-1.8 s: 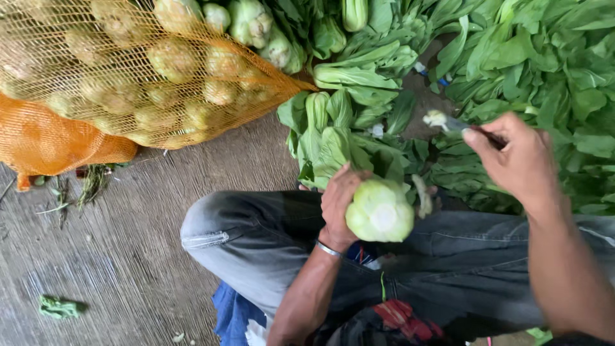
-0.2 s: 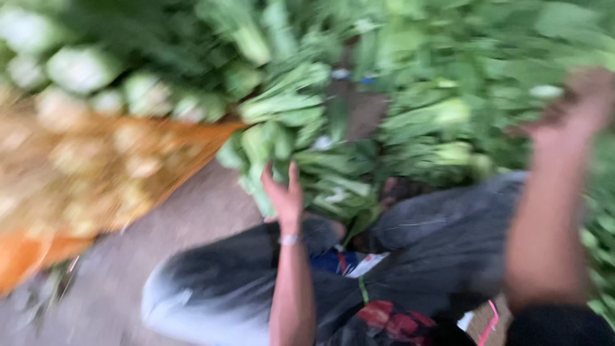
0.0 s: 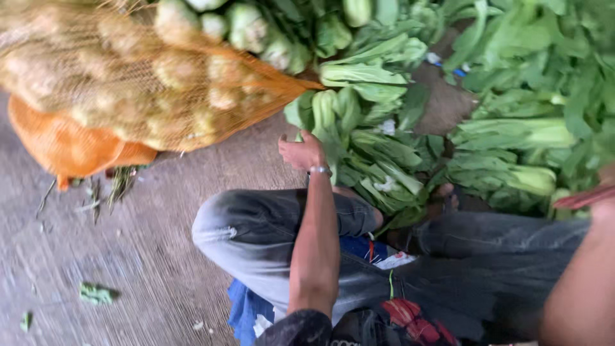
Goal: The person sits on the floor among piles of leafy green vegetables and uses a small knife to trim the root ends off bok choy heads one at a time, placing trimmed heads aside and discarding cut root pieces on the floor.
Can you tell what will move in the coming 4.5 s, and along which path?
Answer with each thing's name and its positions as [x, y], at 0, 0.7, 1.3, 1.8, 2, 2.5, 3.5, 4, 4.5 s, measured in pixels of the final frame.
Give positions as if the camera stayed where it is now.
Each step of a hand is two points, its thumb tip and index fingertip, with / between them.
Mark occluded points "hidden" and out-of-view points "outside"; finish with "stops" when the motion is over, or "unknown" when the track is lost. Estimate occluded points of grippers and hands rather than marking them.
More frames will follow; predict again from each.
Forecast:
small red-handled knife: [584, 198] [514, 144] [457, 136] [430, 160] [431, 169] [423, 164] [417, 142] [388, 151] [470, 209]
plump bok choy head: [327, 123] [320, 102] [362, 140] [359, 157] [363, 162] [365, 160] [376, 199] [363, 184] [484, 171]
left hand: [304, 125]/[283, 134] [335, 96]/[326, 90] [385, 169]/[352, 109] [378, 176]/[365, 131] [382, 185]/[371, 137] [378, 194]/[374, 151] [379, 228]/[384, 179] [366, 159]/[358, 148] [384, 178]/[384, 159]
right hand: [596, 136]/[598, 125] [494, 140]/[489, 125] [407, 165]/[418, 134] [385, 185]/[403, 153] [395, 189]/[410, 158] [407, 190]/[425, 156] [425, 148]/[447, 144] [375, 169]/[369, 168] [527, 166]/[496, 158]

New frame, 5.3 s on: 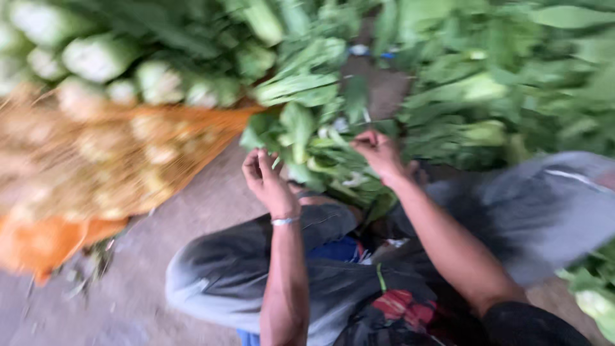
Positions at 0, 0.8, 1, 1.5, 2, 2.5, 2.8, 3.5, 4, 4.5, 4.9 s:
small red-handled knife: [368, 127] [334, 166] [359, 187] [352, 176] [331, 185] [371, 155] [341, 191] [359, 178] [320, 140] [350, 136] [409, 100]
small bok choy head: [298, 131] [300, 128] [348, 133] [308, 169] [313, 173] [315, 182] [320, 181] [244, 190] [225, 192] [237, 160] [301, 158]
slender bok choy head: hidden hidden hidden hidden hidden hidden hidden hidden [318, 154] [336, 145] [351, 153]
left hand: [264, 156]/[261, 153] [285, 151]/[267, 135] [339, 181]/[294, 128] [322, 178]/[302, 155] [312, 176]/[306, 163] [319, 184]/[311, 165] [317, 182]/[315, 167] [262, 176]/[242, 169] [197, 174]/[208, 180] [248, 150]/[245, 150] [323, 164]/[308, 143]
right hand: [350, 146]/[353, 144] [313, 133]/[319, 132] [348, 133]/[340, 144] [356, 176]/[361, 175] [334, 187]/[355, 177] [372, 166]/[382, 168] [343, 197]/[364, 185] [362, 180]/[373, 182] [324, 149]/[324, 131] [347, 148]/[359, 138] [397, 141]/[394, 129]

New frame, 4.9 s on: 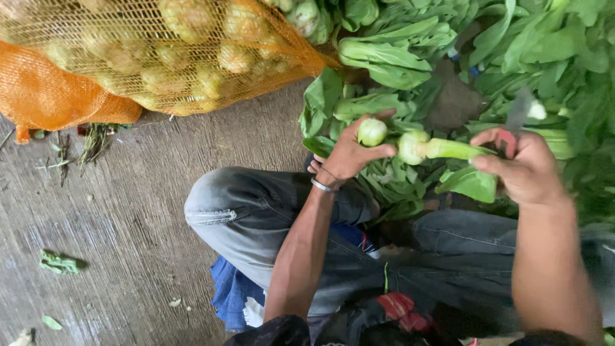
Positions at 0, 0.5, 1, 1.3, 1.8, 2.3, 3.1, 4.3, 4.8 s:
small red-handled knife: [511, 127] [478, 115] [472, 167] [458, 161] [453, 164] [473, 155] [432, 182] [548, 266] hidden
small bok choy head: [370, 135] [377, 147] [373, 148] [381, 156] [388, 165] [372, 160] [375, 185] outside hidden
slender bok choy head: [419, 152] [400, 183] [404, 154] [425, 153] [422, 167] [406, 163] [407, 196] outside hidden
left hand: [397, 151]/[388, 123] [388, 168]/[405, 136] [407, 164]/[389, 135] [411, 172]/[392, 140] [408, 188]/[407, 148] [397, 187]/[401, 146] [391, 216]/[410, 178] [378, 143]/[373, 132] [391, 151]/[383, 140]
right hand: [475, 161]/[475, 148] [477, 158]/[462, 140] [440, 153]/[450, 139] [416, 162]/[434, 136] [416, 185]/[452, 166] [456, 194]/[467, 158] [443, 189]/[465, 175] outside [595, 284]/outside

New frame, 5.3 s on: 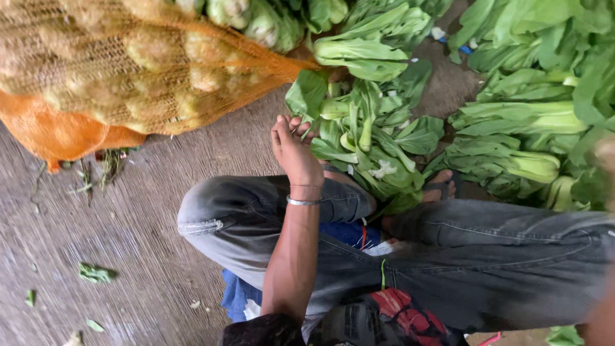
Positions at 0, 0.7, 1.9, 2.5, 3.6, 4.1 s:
small red-handled knife: hidden hidden [423, 162] [402, 179] [416, 169] [416, 218]
medium bok choy head: [348, 108] [354, 106] [373, 164] [362, 159] [376, 170] [437, 175]
left hand: [279, 120]/[288, 119] [260, 117]/[273, 115] [391, 193]/[385, 133] [376, 186]/[376, 140] [386, 189]/[389, 158] [382, 166]/[383, 154]

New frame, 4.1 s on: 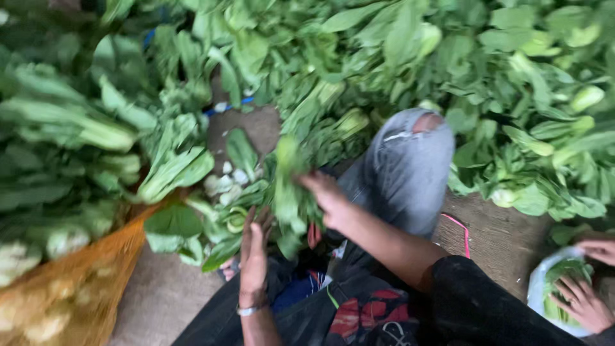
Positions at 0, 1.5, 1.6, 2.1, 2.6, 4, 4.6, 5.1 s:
small red-handled knife: [313, 229] [183, 164] [198, 162] [268, 189] [262, 211] [234, 236] [277, 217] [300, 207]
broad-leaved bok choy head: [176, 174] [172, 166] [180, 167] [228, 205] [222, 219] [227, 247] [257, 232] [267, 179]
left hand: [254, 224]/[255, 210] [222, 207]/[221, 206] [217, 207]/[218, 205] [193, 206]/[209, 181] [253, 214]/[195, 211] [245, 234]/[207, 231] [216, 224]/[206, 216] [226, 224]/[209, 219]
right hand: [301, 177]/[295, 173] [196, 173]/[193, 160] [198, 181]/[196, 168] [256, 217]/[256, 206] [268, 211]/[264, 195] [248, 236]/[238, 216] [250, 219]/[247, 224] [284, 160]/[279, 163]

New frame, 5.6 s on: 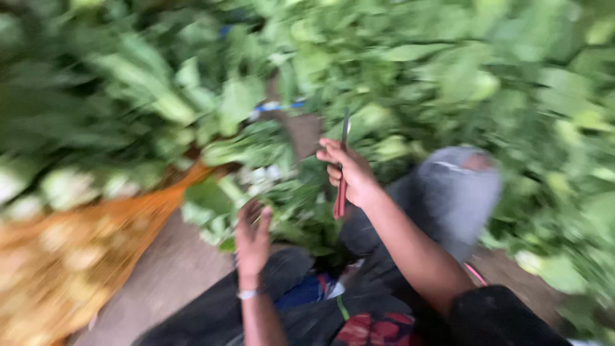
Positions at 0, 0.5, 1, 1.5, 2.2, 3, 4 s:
small red-handled knife: [343, 168] [242, 154] [219, 147] [284, 176] [261, 221] [259, 232] [296, 180]
leafy bok choy head: [245, 148] [243, 145] [240, 144] [274, 201] [258, 199] [263, 214] [279, 226]
left hand: [267, 210]/[256, 200] [231, 208]/[231, 206] [227, 207]/[226, 205] [259, 194]/[235, 179] [270, 213]/[226, 200] [275, 221]/[233, 213] [271, 219]/[247, 196]
right hand: [331, 149]/[325, 142] [241, 169]/[243, 150] [230, 160]/[218, 130] [283, 203]/[272, 186] [267, 224]/[270, 201] [266, 236]/[270, 213] [286, 203]/[276, 184]

